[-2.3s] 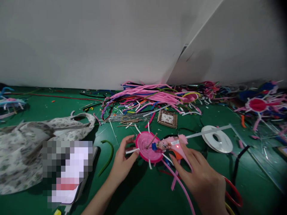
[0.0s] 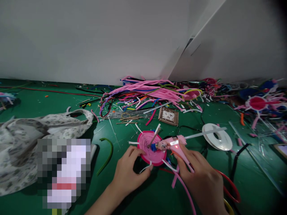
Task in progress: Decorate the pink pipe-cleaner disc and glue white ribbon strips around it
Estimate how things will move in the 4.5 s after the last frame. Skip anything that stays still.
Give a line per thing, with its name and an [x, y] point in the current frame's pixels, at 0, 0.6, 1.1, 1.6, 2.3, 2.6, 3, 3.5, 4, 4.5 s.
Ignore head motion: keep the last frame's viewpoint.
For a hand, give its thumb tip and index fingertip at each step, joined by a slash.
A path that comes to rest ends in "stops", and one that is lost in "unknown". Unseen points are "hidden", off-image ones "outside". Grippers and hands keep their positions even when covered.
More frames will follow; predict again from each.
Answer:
pink hot glue gun: [176, 144] [176, 142] [176, 144] [175, 144] [176, 143] [176, 142] [176, 141] [179, 140] [182, 142] [191, 136]
right hand: [180, 155]/[178, 143] [176, 153]/[182, 138] [175, 154]/[181, 142] [178, 155]/[179, 146] [178, 154]/[180, 145] [176, 152]/[182, 140] [174, 151]/[180, 139] [175, 151]/[183, 138] [178, 152]/[187, 139] [185, 142]/[197, 132]

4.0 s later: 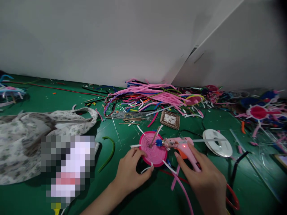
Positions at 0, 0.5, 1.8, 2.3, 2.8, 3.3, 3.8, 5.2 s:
pink hot glue gun: [183, 145] [191, 139] [183, 137] stops
left hand: [149, 167]/[147, 157] [149, 166]/[146, 157] [149, 168]/[147, 158] [148, 167]/[147, 158] [148, 167]/[146, 158] [147, 164]/[145, 157] [145, 164]/[142, 157] [143, 163]/[141, 157]
right hand: [178, 154]/[188, 142] [186, 145]/[198, 136] [154, 148]/[152, 150] [167, 147]/[167, 149] [179, 145]/[175, 143] [158, 129]/[161, 118] [159, 142]/[160, 127] [156, 142]/[154, 125]

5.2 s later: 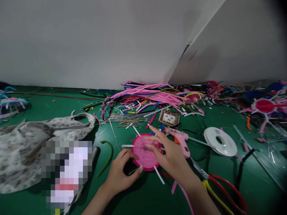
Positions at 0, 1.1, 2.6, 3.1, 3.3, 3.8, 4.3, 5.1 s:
right hand: [151, 145]/[148, 127] [152, 148]/[153, 130] [152, 147]/[151, 133] [151, 148]/[148, 136] [154, 147]/[149, 136] [154, 156]/[142, 142] [127, 151]/[118, 140] [154, 151]/[156, 150]

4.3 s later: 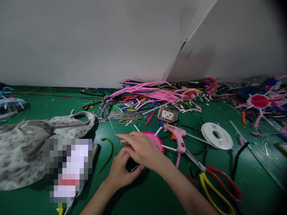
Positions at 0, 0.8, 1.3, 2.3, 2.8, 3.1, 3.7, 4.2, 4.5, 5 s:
pink pipe-cleaner disc with white ribbon strips: [151, 145] [148, 149] [148, 149] [147, 148] [147, 147] [147, 147] [148, 149] [148, 151] stops
long pink pipe cleaner: [181, 184] [181, 184] [181, 184] [181, 184] [181, 184] [181, 184] [181, 184] [181, 184] [181, 184] [183, 189]
left hand: [141, 165]/[139, 155] [142, 165]/[139, 158] [141, 165]/[139, 158] [142, 164]/[139, 157] [142, 163]/[139, 157] [142, 164]/[139, 157] [142, 165]/[139, 160] [142, 166]/[139, 161] stops
right hand: [127, 146]/[118, 136] [154, 145]/[155, 145] [151, 143]/[150, 143] [152, 142]/[151, 141] [149, 141]/[149, 142] [150, 141]/[150, 141] [150, 145]/[151, 139] [170, 163]/[177, 154] [179, 164]/[185, 171] [178, 188]/[177, 182]

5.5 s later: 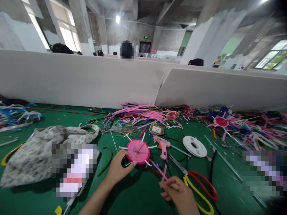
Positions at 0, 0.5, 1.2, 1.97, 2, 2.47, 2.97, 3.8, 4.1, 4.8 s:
pink pipe-cleaner disc with white ribbon strips: [138, 152] [138, 151] [138, 152] [136, 153] [136, 152] [137, 153] [136, 157] [137, 147] [138, 148] [134, 141]
long pink pipe cleaner: [167, 180] [166, 179] [166, 179] [167, 182] [167, 182] [170, 185] [170, 187] [164, 176] stops
left hand: [134, 161]/[131, 159] [134, 161]/[130, 159] [134, 161]/[130, 159] [134, 162]/[130, 160] [135, 162]/[130, 159] [128, 157]/[128, 160] [129, 157]/[123, 155] [132, 144]/[131, 140] [132, 144]/[132, 140] [128, 141]/[127, 138]
right hand: [160, 181]/[167, 187] [152, 172]/[155, 175] [160, 172]/[159, 177] [161, 177]/[159, 178] [161, 176]/[158, 177] [168, 188]/[172, 192] [179, 187]/[180, 191] [155, 138]/[157, 141] [159, 135]/[157, 138] [158, 137]/[157, 139]

